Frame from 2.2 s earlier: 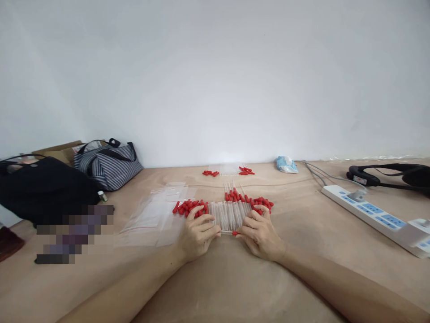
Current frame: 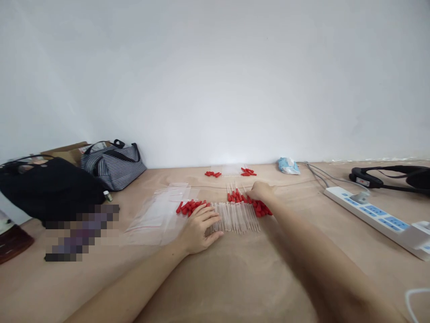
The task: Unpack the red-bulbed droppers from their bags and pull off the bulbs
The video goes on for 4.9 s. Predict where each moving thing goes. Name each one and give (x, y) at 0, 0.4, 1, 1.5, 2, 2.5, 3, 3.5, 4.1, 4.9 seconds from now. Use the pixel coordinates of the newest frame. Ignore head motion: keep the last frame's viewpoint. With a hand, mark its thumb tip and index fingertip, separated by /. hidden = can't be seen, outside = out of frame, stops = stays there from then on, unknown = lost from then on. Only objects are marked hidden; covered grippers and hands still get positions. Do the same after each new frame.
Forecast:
clear dropper tube: hidden hidden (232, 228) (229, 232) (230, 234) (230, 232) (214, 209) hidden hidden hidden
red rubber bulb: hidden hidden (245, 226) (240, 232) (240, 235) (243, 232) (264, 199) (270, 196) (249, 192) (256, 192)
left hand: (221, 232)/(223, 221) (221, 231)/(221, 220) (228, 233)/(230, 224) (226, 230)/(225, 232) (225, 232)/(224, 235) (219, 228)/(220, 231) (209, 214)/(219, 206) (224, 222)/(227, 214) (225, 230)/(225, 217) (225, 231)/(225, 220)
right hand: (248, 194)/(252, 196) (247, 183)/(249, 188) (241, 227)/(241, 229) (240, 234)/(239, 231) (241, 238)/(239, 235) (248, 231)/(246, 232) (264, 204)/(259, 197) (272, 200)/(267, 197) (269, 200)/(266, 200) (259, 194)/(260, 195)

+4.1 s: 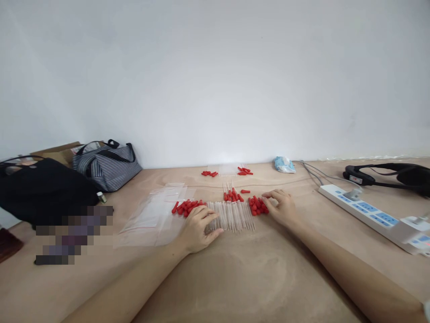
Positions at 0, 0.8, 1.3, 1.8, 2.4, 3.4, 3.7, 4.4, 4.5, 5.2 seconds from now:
clear dropper tube: hidden hidden hidden hidden (224, 188) (226, 228) (225, 231) (211, 208) (213, 210) hidden
red rubber bulb: hidden hidden hidden hidden (236, 199) (235, 228) (235, 230) (258, 196) (262, 191) hidden
left hand: (221, 230)/(221, 217) (221, 231)/(221, 220) (220, 231)/(220, 218) (221, 231)/(221, 220) (213, 218)/(217, 202) (226, 229)/(226, 228) (225, 229)/(223, 232) (210, 212)/(218, 203) (211, 210)/(219, 204) (225, 227)/(226, 216)
right hand: (265, 199)/(262, 199) (255, 193)/(256, 195) (236, 188)/(242, 191) (232, 187)/(237, 191) (236, 203)/(241, 208) (235, 229)/(234, 226) (236, 231)/(238, 230) (260, 202)/(256, 193) (263, 197)/(264, 196) (263, 193)/(263, 199)

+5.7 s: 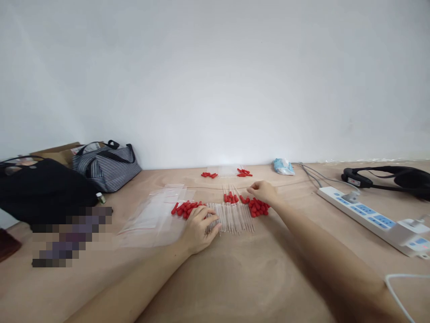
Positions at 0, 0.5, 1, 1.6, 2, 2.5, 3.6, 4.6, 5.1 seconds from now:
clear dropper tube: hidden hidden (242, 193) (226, 230) (226, 233) (227, 233) (229, 212) hidden hidden
red rubber bulb: hidden (245, 194) (255, 203) (237, 230) (236, 233) (237, 233) hidden hidden hidden
left hand: (219, 224)/(220, 220) (225, 241)/(222, 219) (220, 230)/(218, 211) (226, 230)/(226, 231) (225, 230)/(224, 234) (223, 231)/(222, 234) (235, 223)/(232, 212) (218, 228)/(221, 225) (217, 227)/(221, 218)
right hand: (249, 189)/(251, 192) (241, 188)/(245, 189) (248, 200)/(248, 204) (235, 233)/(234, 230) (236, 234)/(239, 235) (242, 234)/(240, 236) (266, 197)/(268, 201) (240, 197)/(241, 197) (240, 188)/(241, 191)

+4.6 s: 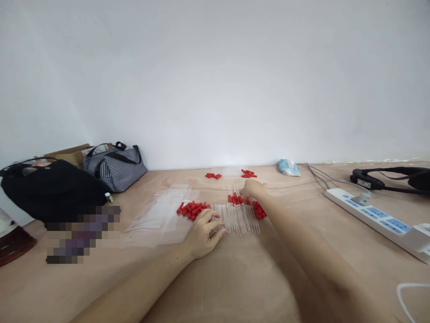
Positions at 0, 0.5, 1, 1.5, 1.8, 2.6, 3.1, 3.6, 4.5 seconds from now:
clear dropper tube: hidden (239, 185) (235, 222) (231, 231) (232, 227) (214, 216) hidden hidden hidden
red rubber bulb: hidden hidden (253, 223) (245, 231) (248, 227) (272, 199) hidden hidden hidden
left hand: (223, 229)/(226, 226) (222, 228)/(226, 219) (223, 227)/(228, 217) (225, 229)/(225, 233) (221, 227)/(221, 232) (216, 219)/(218, 216) (219, 222)/(219, 217) (218, 220)/(218, 217) (215, 219)/(215, 202)
right hand: (244, 197)/(245, 197) (244, 189)/(245, 191) (252, 224)/(251, 226) (245, 231)/(244, 230) (251, 228)/(250, 230) (273, 201)/(274, 201) (269, 199)/(269, 202) (264, 189)/(263, 192) (238, 195)/(242, 200)

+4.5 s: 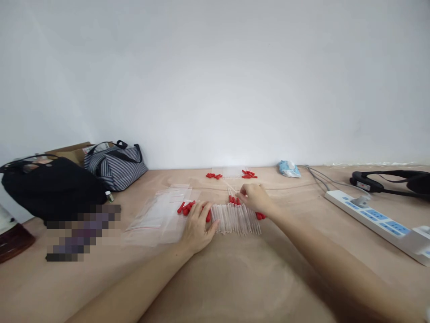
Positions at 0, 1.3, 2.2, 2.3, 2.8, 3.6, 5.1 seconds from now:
clear dropper tube: (231, 188) (232, 234) (225, 207) (234, 206) (248, 210) hidden hidden
red rubber bulb: (243, 196) (242, 234) (275, 211) (271, 218) (271, 223) (269, 223) hidden
red-bulbed dropper: hidden (231, 196) (231, 196) (231, 196) (231, 196) (230, 194) (227, 243)
left hand: (216, 219)/(216, 202) (226, 232)/(226, 236) (221, 215)/(229, 209) (228, 215)/(235, 209) (255, 225)/(251, 214) (231, 197)/(227, 196) (219, 243)/(218, 246)
right hand: (239, 195)/(243, 200) (244, 234)/(241, 232) (276, 212)/(273, 210) (276, 220)/(276, 221) (273, 224)/(272, 226) (271, 221)/(269, 224) (256, 187)/(258, 194)

